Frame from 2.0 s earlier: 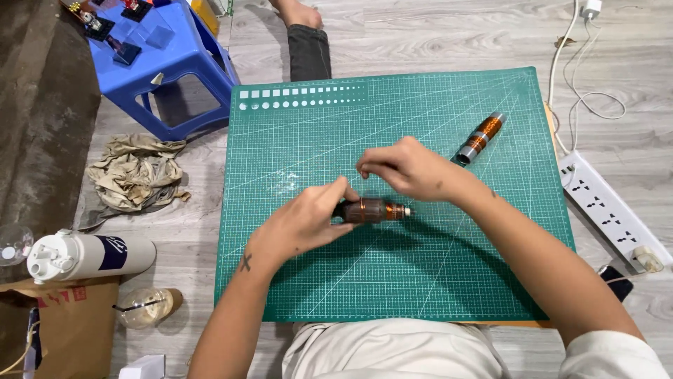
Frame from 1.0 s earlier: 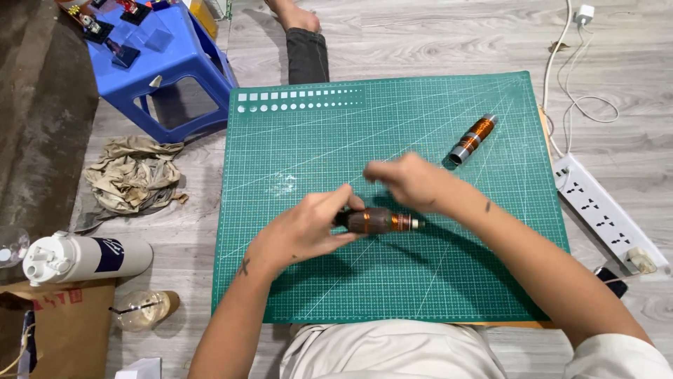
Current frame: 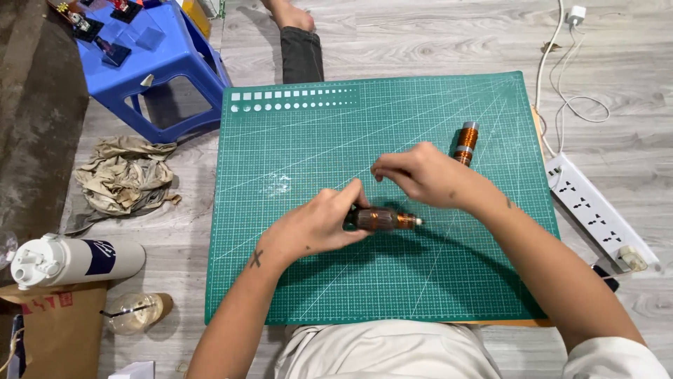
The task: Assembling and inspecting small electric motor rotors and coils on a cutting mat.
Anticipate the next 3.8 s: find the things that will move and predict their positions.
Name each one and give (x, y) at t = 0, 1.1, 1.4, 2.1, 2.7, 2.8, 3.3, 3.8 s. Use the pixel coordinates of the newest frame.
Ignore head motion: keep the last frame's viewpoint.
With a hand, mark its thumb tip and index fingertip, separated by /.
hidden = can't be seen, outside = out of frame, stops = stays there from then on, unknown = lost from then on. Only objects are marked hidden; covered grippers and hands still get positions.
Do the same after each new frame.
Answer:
motor rotor with copper windings: (380, 219) (371, 211) (346, 178) (382, 211) (348, 163) (355, 182) (359, 210) (355, 213)
gray tube spool of copper wire: (466, 145) (465, 149) (461, 156) (466, 159) (481, 181) (486, 185) (512, 225) (483, 267)
left hand: (359, 233)/(361, 203) (351, 226)/(348, 198) (327, 198)/(328, 174) (350, 225)/(351, 198) (325, 188)/(327, 162) (330, 200)/(333, 175) (336, 224)/(341, 200) (328, 225)/(332, 202)
right hand: (388, 173)/(368, 172) (373, 167)/(358, 172) (373, 214)/(354, 223) (377, 177)/(362, 181) (373, 217)/(353, 224) (379, 201)/(359, 212) (373, 197)/(361, 208) (369, 189)/(358, 199)

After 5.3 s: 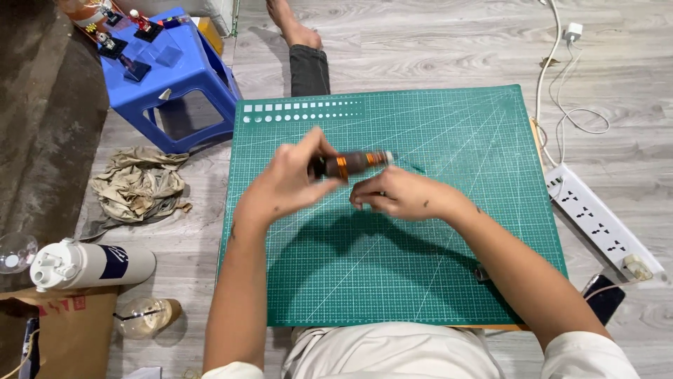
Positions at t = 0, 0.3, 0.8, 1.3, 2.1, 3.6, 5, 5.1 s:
motor rotor with copper windings: (351, 163) (373, 194) (354, 180) (356, 174) (359, 173) (358, 179) (373, 200) (363, 181)
gray tube spool of copper wire: (483, 274) (484, 271) (484, 271) (480, 277) (484, 283) (475, 285) stops
left hand: (336, 186)/(333, 157) (355, 208)/(356, 183) (356, 198)/(350, 172) (347, 192)/(343, 164) (348, 192)/(345, 166) (354, 197)/(349, 172) (361, 213)/(364, 185) (358, 197)/(358, 168)
right hand: (371, 194)/(361, 199) (386, 158)/(377, 167) (373, 185)/(361, 188) (379, 191)/(369, 197) (376, 201)/(376, 217) (373, 193)/(370, 205) (388, 171)/(371, 177) (390, 179)/(376, 187)

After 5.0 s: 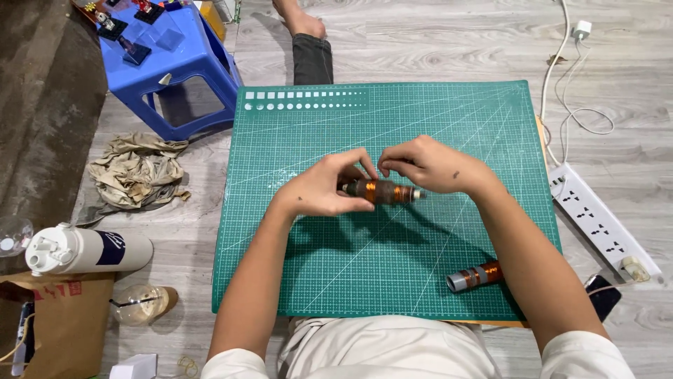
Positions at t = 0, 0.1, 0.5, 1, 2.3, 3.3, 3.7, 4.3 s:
motor rotor with copper windings: (381, 192) (371, 173) (361, 160) (362, 146) (365, 153) (364, 153) (377, 185) (375, 217)
gray tube spool of copper wire: (476, 276) (477, 278) (478, 277) (476, 277) (475, 269) (391, 264) (357, 214) (364, 157)
left hand: (367, 204)/(372, 176) (365, 188)/(366, 159) (355, 178)/(352, 155) (358, 167)/(352, 141) (358, 171)/(357, 146) (363, 172)/(358, 145) (365, 198)/(366, 171) (359, 229)/(364, 204)
right hand: (396, 164)/(379, 170) (397, 172)/(383, 179) (390, 169)/(392, 187) (386, 182)/(374, 192) (391, 182)/(390, 200) (389, 182)/(383, 191) (398, 142)/(390, 157) (396, 167)/(390, 186)

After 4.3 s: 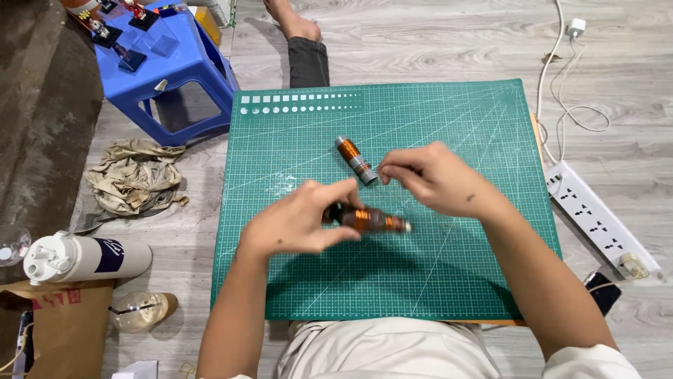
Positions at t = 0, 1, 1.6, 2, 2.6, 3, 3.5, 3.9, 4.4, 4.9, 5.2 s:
motor rotor with copper windings: (369, 220) (358, 265) (357, 256) (363, 265) (348, 243) (344, 265) (329, 233) (349, 263) (348, 266) (334, 218) (359, 263)
left hand: (353, 232)/(357, 207) (340, 274)/(345, 250) (344, 267)/(344, 242) (343, 275)/(348, 253) (338, 258)/(337, 234) (332, 276)/(330, 250) (324, 254)/(320, 226) (334, 276)/(333, 251) (332, 278)/(333, 254) (327, 237)/(318, 214) (343, 277)/(341, 251)
right hand: (389, 169)/(383, 188) (373, 213)/(352, 214) (365, 234)/(357, 244) (371, 216)/(364, 232) (363, 247)/(353, 257) (354, 236)/(352, 250) (352, 230)/(346, 245) (356, 221)/(348, 234) (356, 231)/(347, 244) (361, 254)/(344, 260) (368, 216)/(347, 222)

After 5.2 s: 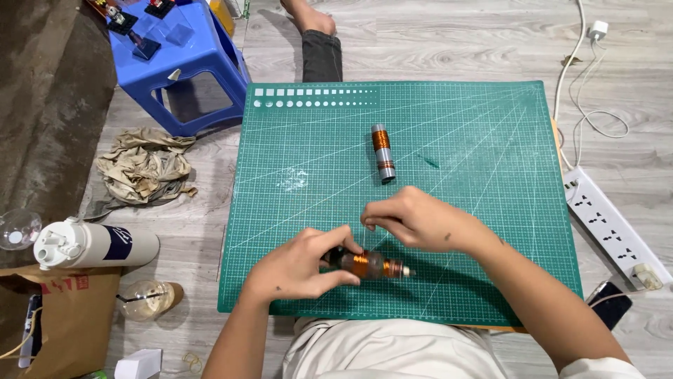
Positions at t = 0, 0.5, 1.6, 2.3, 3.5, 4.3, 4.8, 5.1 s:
motor rotor with copper windings: (370, 264) (358, 246) (372, 260) (348, 228) (404, 243) (395, 230) (388, 227) (401, 256)
gray tube spool of copper wire: (383, 152) (380, 156) (417, 154) (447, 161) stops
left hand: (353, 277)/(352, 252) (340, 263)/(344, 241) (350, 270)/(353, 248) (331, 250)/(331, 230) (388, 260)/(388, 231) (379, 250)/(378, 221) (369, 247)/(369, 220) (381, 272)/(384, 245)
right hand: (380, 217)/(358, 222) (377, 218)/(357, 221) (377, 211)/(364, 218) (370, 269)/(369, 274) (414, 243)/(397, 245) (423, 271)/(410, 269) (418, 261)/(396, 265) (414, 238)/(396, 237)

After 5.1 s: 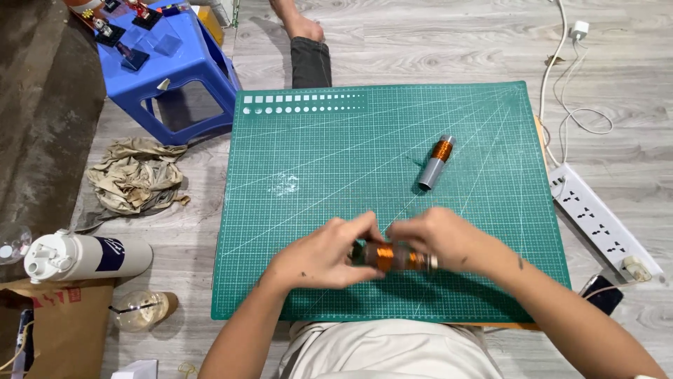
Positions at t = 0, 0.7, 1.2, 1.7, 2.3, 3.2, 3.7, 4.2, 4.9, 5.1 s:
motor rotor with copper windings: (393, 257) (385, 245) (392, 260) (387, 244) (385, 236) (398, 246) (401, 253) (402, 257) (384, 226) (382, 225)
left hand: (374, 273)/(377, 246) (365, 262)/(372, 236) (365, 270)/(376, 245) (360, 254)/(374, 230) (361, 244)/(375, 230) (375, 248)/(378, 239) (375, 252)/(382, 242) (374, 254)/(383, 244) (360, 236)/(365, 222) (356, 228)/(366, 220)
right hand: (407, 239)/(389, 239) (413, 247)/(395, 248) (411, 233)/(399, 237) (412, 236)/(393, 234) (415, 241)/(403, 247) (407, 231)/(388, 231) (402, 217)/(383, 218) (413, 215)/(392, 214) (401, 241)/(386, 247) (409, 250)/(384, 255)

